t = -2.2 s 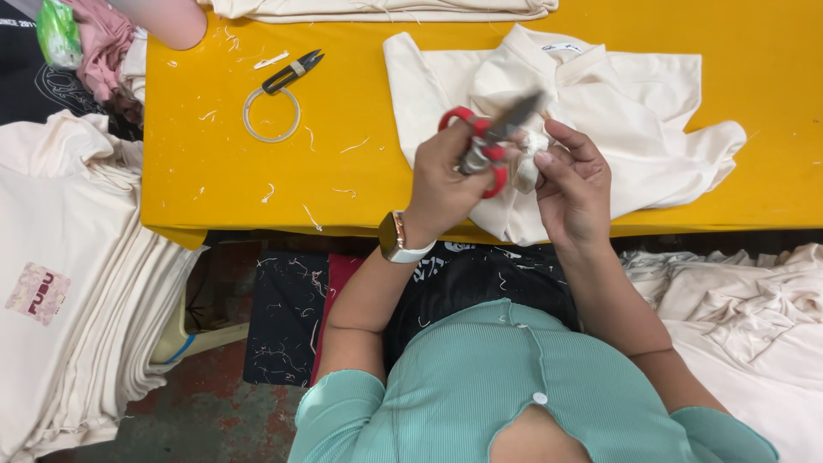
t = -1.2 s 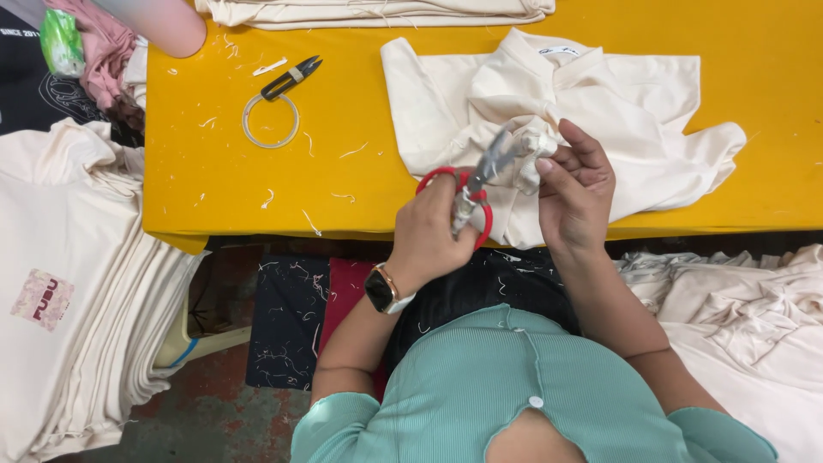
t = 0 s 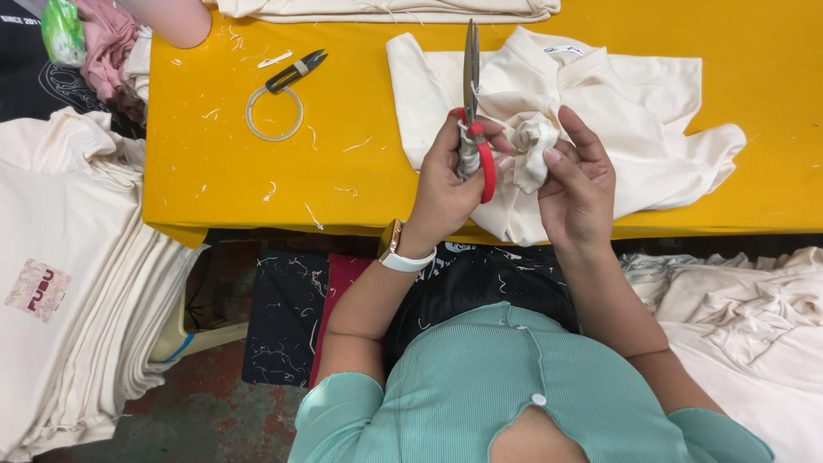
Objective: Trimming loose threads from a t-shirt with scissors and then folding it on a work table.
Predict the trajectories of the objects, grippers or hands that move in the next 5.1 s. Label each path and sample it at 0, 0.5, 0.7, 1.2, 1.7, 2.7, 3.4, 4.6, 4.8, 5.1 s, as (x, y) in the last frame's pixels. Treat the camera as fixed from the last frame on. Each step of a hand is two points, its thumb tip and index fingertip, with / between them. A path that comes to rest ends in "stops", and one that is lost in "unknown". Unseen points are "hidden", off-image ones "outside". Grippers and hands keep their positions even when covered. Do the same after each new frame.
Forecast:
red-handled scissors: (472, 129) (509, 144) (503, 191) (508, 187) (507, 184) (503, 64) (417, 144) (433, 158) (429, 167) (471, 129)
left hand: (510, 160)/(496, 126) (508, 187)/(501, 151) (496, 227)/(491, 200) (495, 225)/(496, 197) (493, 221)/(498, 192) (511, 121)/(522, 78) (431, 148)/(443, 106) (470, 168)/(469, 121) (483, 171)/(473, 139) (490, 141)/(487, 127)
right hand: (549, 155)/(566, 115) (554, 156)/(567, 127) (552, 157)/(570, 124) (548, 158)/(569, 122) (546, 155)/(567, 119) (505, 157)/(530, 143) (665, 132)/(653, 95) (541, 161)/(537, 130) (533, 138)/(549, 103) (523, 115)/(522, 108)

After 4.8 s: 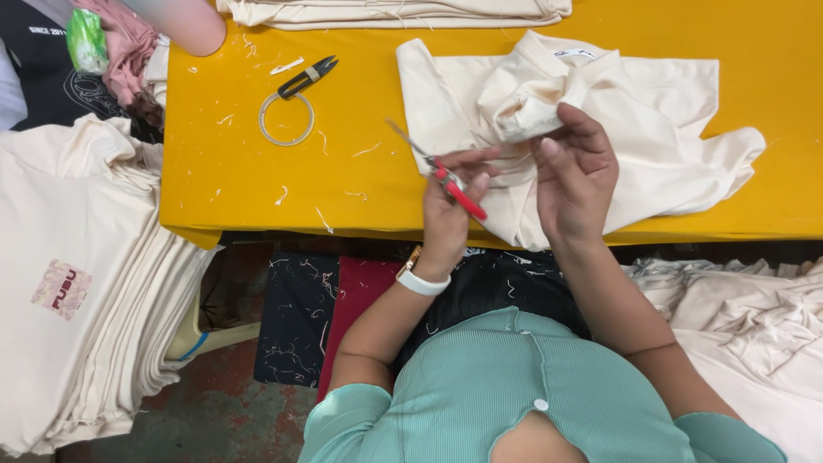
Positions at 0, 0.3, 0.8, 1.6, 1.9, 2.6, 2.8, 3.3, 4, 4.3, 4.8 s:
red-handled scissors: (441, 174) (483, 136) (460, 125) (447, 120) (469, 120) (455, 147) (473, 164) (490, 178) (468, 138) (471, 178) (472, 192)
left hand: (495, 177)/(485, 146) (502, 148)/(499, 134) (498, 131)/(506, 118) (502, 135)/(499, 124) (517, 137)/(509, 121) (503, 145)/(493, 133) (474, 190)/(460, 172) (523, 187)/(512, 160) (520, 150)/(507, 132) (452, 205)/(447, 179) (449, 217)/(453, 190)
right hand: (545, 144)/(562, 109) (536, 122)/(535, 115) (572, 117)/(567, 147) (557, 160)/(542, 154) (544, 172)/(536, 175) (534, 160)/(532, 163) (545, 156)/(539, 158) (547, 152)/(534, 163) (548, 145)/(534, 159) (557, 142)/(542, 155) (561, 141)/(539, 156)

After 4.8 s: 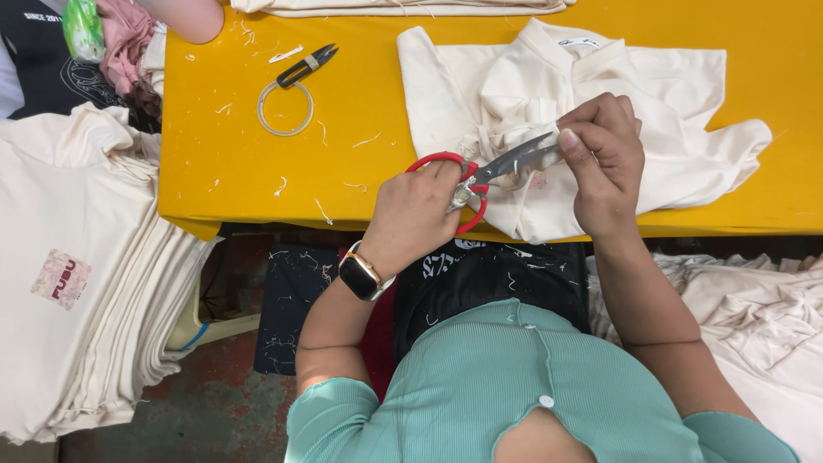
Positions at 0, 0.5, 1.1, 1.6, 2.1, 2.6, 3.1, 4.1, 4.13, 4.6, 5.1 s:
red-handled scissors: (473, 181) (470, 178) (486, 120) (422, 140) (504, 184) (428, 162) (498, 128) (532, 126) (534, 124) (523, 138) (517, 133)
left hand: (450, 206)/(455, 179) (447, 205)/(449, 185) (498, 158)/(491, 139) (494, 150)/(457, 155) (546, 162)/(517, 172) (493, 154)/(458, 161) (540, 150)/(521, 132) (521, 144)/(517, 131) (521, 145)/(517, 132) (524, 146)/(522, 130) (519, 144)/(512, 132)
right hand: (566, 128)/(542, 144) (561, 129)/(540, 150) (523, 230)/(518, 193) (595, 177)/(591, 154) (618, 199)/(602, 155) (569, 138)/(607, 113) (541, 145)/(572, 100) (530, 142)/(556, 94) (526, 142)/(552, 95) (532, 144)/(559, 93) (530, 141)/(562, 91)

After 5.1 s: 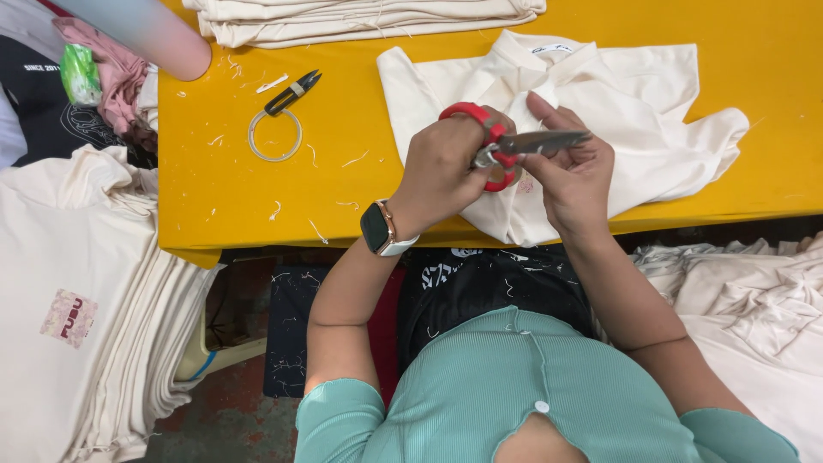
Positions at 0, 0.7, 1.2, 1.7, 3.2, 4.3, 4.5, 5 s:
red-handled scissors: (499, 147) (440, 142) (502, 117) (507, 113) (486, 122) (431, 152) (437, 135) (497, 123)
left hand: (503, 157)/(494, 147) (450, 158)/(441, 147) (489, 150)/(480, 131) (495, 145)/(492, 121) (492, 146)/(481, 134) (388, 172)/(396, 155) (426, 165)/(418, 153) (492, 155)/(486, 136)
right hand: (516, 151)/(541, 102) (519, 150)/(549, 95) (507, 155)/(532, 101) (509, 154)/(523, 104) (513, 153)/(529, 103) (504, 151)/(534, 88) (505, 150)/(531, 87) (504, 156)/(520, 110)

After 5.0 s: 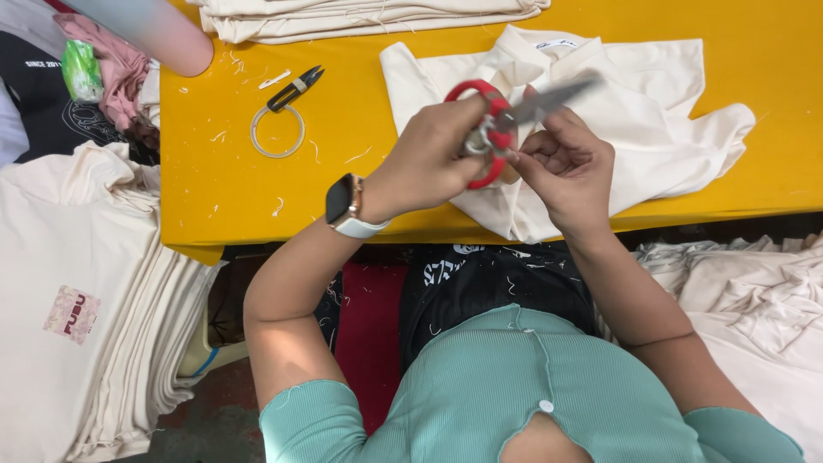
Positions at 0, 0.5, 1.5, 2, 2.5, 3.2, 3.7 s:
red-handled scissors: (502, 125) (483, 161) (459, 188) (429, 170) (466, 151) (460, 150) (450, 184)
left hand: (497, 157)/(490, 138) (477, 178)/(473, 167) (441, 213)/(437, 189) (475, 186)/(462, 161) (486, 181)/(485, 160) (492, 175)/(486, 160) (497, 173)/(479, 168)
right hand: (508, 157)/(525, 112) (512, 160)/(534, 97) (518, 168)/(545, 116) (523, 167)/(540, 111) (542, 154)/(563, 97) (540, 146)/(568, 95) (520, 161)/(565, 96)

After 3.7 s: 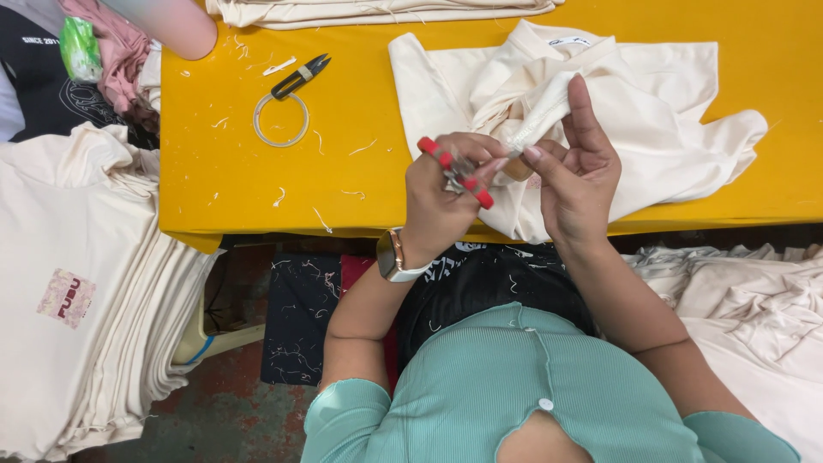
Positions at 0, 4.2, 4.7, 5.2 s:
red-handled scissors: (455, 174) (279, 159) stops
cream FUBU t-shirt: (581, 118) (399, 135) (466, 117) (537, 63)
left hand: (503, 164)/(486, 158) (331, 150)/(314, 135) (316, 165)/(306, 151) (405, 8)/outside

